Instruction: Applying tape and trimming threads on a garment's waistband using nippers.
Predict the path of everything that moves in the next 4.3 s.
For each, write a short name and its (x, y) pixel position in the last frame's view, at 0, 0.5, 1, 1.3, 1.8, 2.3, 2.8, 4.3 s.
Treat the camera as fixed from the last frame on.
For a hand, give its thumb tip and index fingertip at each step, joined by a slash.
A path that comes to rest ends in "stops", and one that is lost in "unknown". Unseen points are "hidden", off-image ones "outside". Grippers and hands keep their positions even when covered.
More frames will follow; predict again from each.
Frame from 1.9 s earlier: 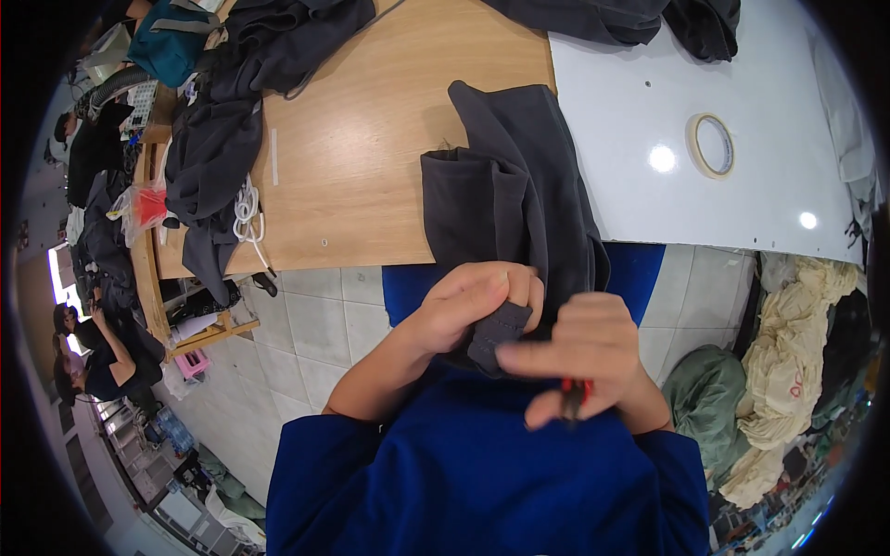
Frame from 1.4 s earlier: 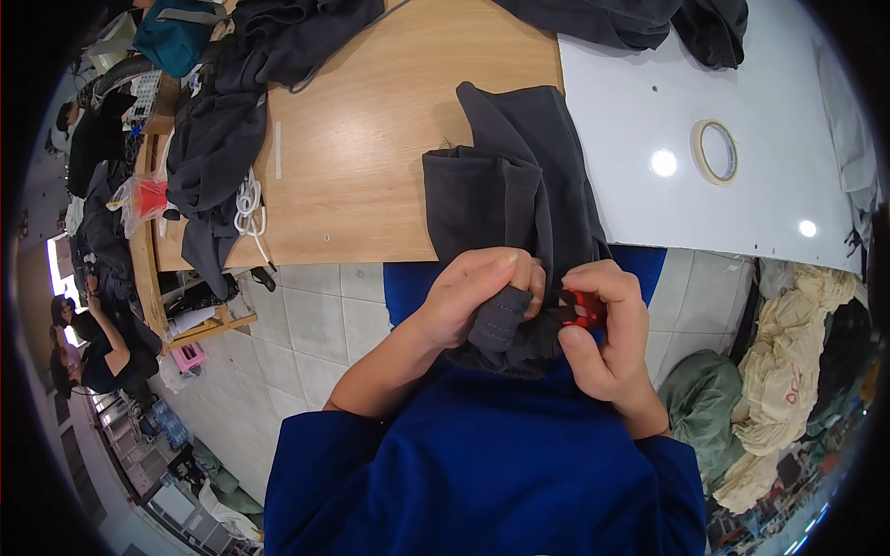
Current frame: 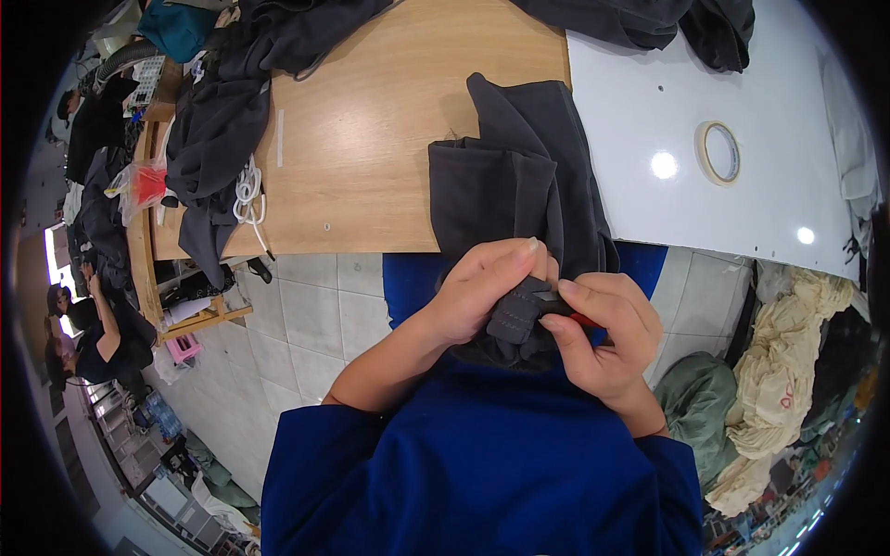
dark gray pants: (520, 204) (520, 204) (523, 202) (521, 203) (519, 203) (520, 202) (519, 199) (514, 182)
red thread nippers: (567, 309) (569, 305) (578, 310) (571, 307) (584, 303) (553, 336) (607, 350) (634, 264)
left hand: (522, 241)/(522, 297) (526, 243)/(523, 298) (524, 240)/(525, 296) (527, 239)/(524, 294) (525, 236)/(526, 292) (507, 226)/(510, 284) (495, 215)/(494, 277) (378, 208)/(407, 181)
right hand: (544, 317)/(566, 291) (546, 316)/(568, 287) (552, 319)/(573, 288) (545, 314)/(566, 287) (551, 314)/(575, 278) (521, 348)/(528, 266) (541, 378)/(549, 314) (645, 217)/(617, 193)

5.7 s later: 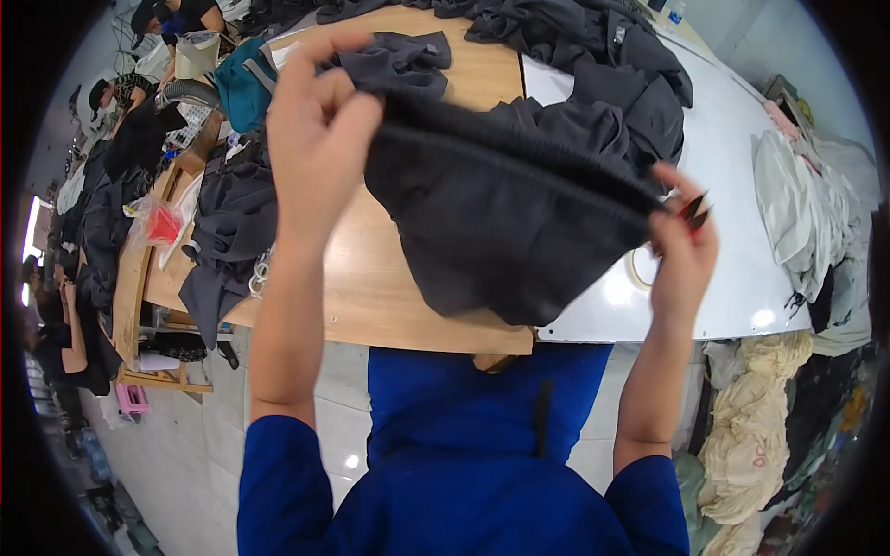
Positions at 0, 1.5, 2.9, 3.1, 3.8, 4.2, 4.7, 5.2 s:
dark gray pants: (508, 208) (473, 265) (474, 266) (473, 265) (474, 267) stops
red thread nippers: (687, 220) (538, 325) (552, 317) (549, 314) (541, 360) (543, 317) (533, 313) (532, 317)
left hand: (375, 107)/(378, 59) (419, 284)/(444, 275) (450, 276)/(466, 258) (466, 282)/(468, 260) (475, 292)/(475, 272) (475, 293)/(472, 270) (484, 292)/(469, 272) (486, 292)/(476, 274)
right hand: (654, 221)/(659, 178) (551, 286)/(528, 278) (524, 344)/(540, 302) (527, 324)/(541, 290) (507, 339)/(517, 335) (528, 329)/(538, 297) (534, 320)/(536, 297) (533, 323)/(535, 301)

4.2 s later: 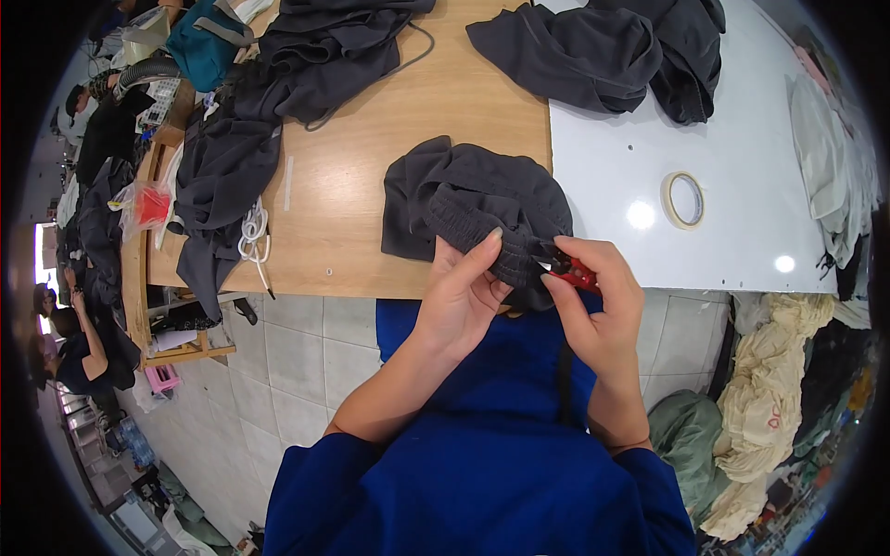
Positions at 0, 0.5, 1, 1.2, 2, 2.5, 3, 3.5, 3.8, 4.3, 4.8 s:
dark gray pants: (480, 208) (478, 209) (479, 212) (480, 212) (481, 220) (477, 223) (495, 245) (528, 245) (522, 241) stops
red thread nippers: (570, 268) (558, 263) (556, 268) (592, 267) (584, 341) (551, 243) (629, 217) (636, 259) (626, 264) (662, 216) (684, 255)
left hand: (485, 236)/(482, 207) (496, 235)/(478, 209) (498, 236)/(487, 211) (496, 239)/(492, 210) (463, 244)/(476, 223) (428, 255)/(451, 242) (396, 229)/(433, 210) (405, 246)/(455, 242) (389, 225)/(454, 208) (445, 241)/(464, 206) (453, 249)/(434, 219)
right hand: (552, 280)/(564, 244) (559, 271)/(562, 245) (558, 273)/(560, 249) (560, 281)/(584, 245) (551, 339)/(559, 323) (552, 246)/(540, 214) (613, 218)/(590, 211) (651, 218)/(633, 198) (650, 213)/(628, 197) (644, 215)/(621, 200) (652, 231)/(660, 224)

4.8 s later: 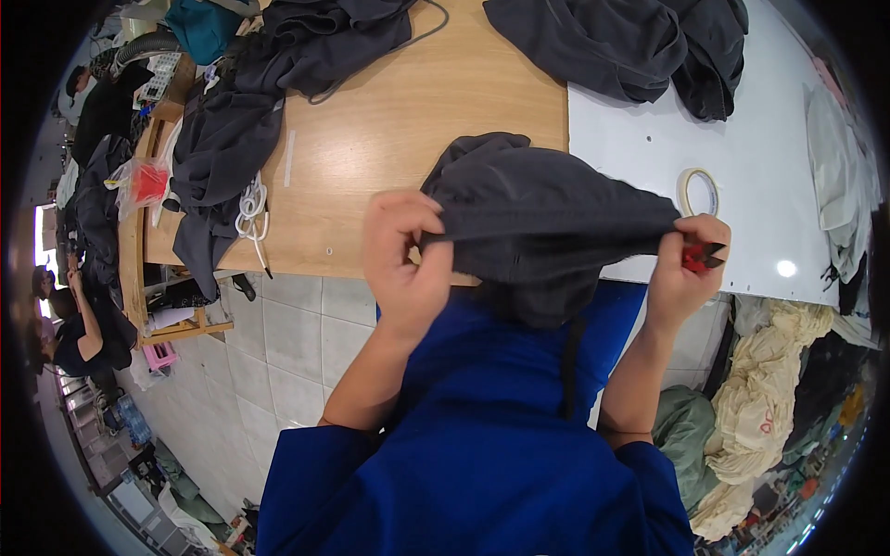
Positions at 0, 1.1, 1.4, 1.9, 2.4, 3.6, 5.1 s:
dark gray pants: (535, 222) (535, 219) (535, 219) (529, 222) (521, 219) (526, 230) (507, 229)
red thread nippers: (699, 256) (585, 249) (594, 267) (590, 285) (579, 297) (660, 251) (602, 249)
left hand: (462, 234)/(444, 202) (539, 260)/(519, 226) (531, 255)/(522, 236) (534, 292)/(532, 277) (529, 291)/(535, 292) (456, 213)/(452, 202) (547, 306)/(550, 258)
right hand: (668, 228)/(677, 222) (579, 255)/(578, 231) (579, 267)/(587, 240) (583, 295)/(583, 256) (572, 311)/(572, 269) (659, 256)/(662, 231) (602, 261)/(607, 229)

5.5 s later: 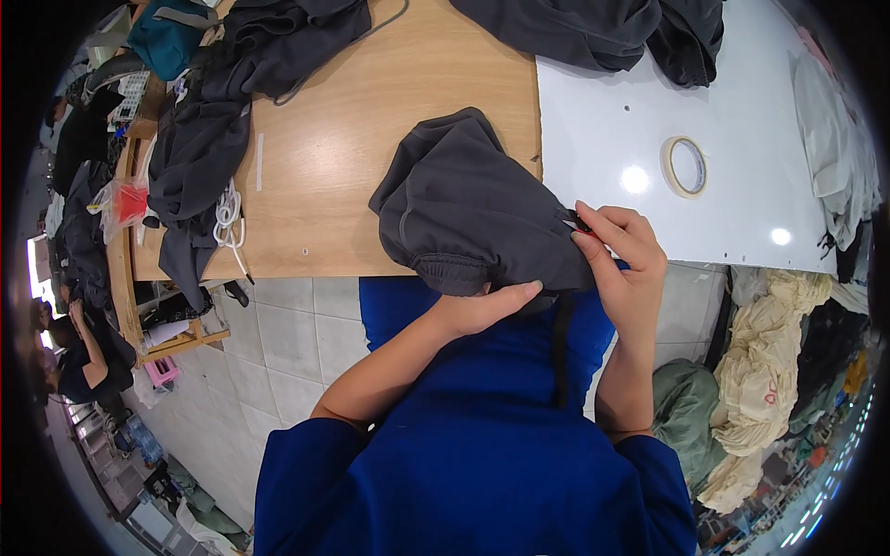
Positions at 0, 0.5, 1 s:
red thread nippers: (580, 225) (603, 232) (571, 236)
left hand: (532, 289)/(535, 245) (536, 285)/(538, 241) (392, 195)/(435, 169)
right hand: (581, 238)/(584, 207) (588, 233)/(592, 208) (557, 243)/(557, 210)

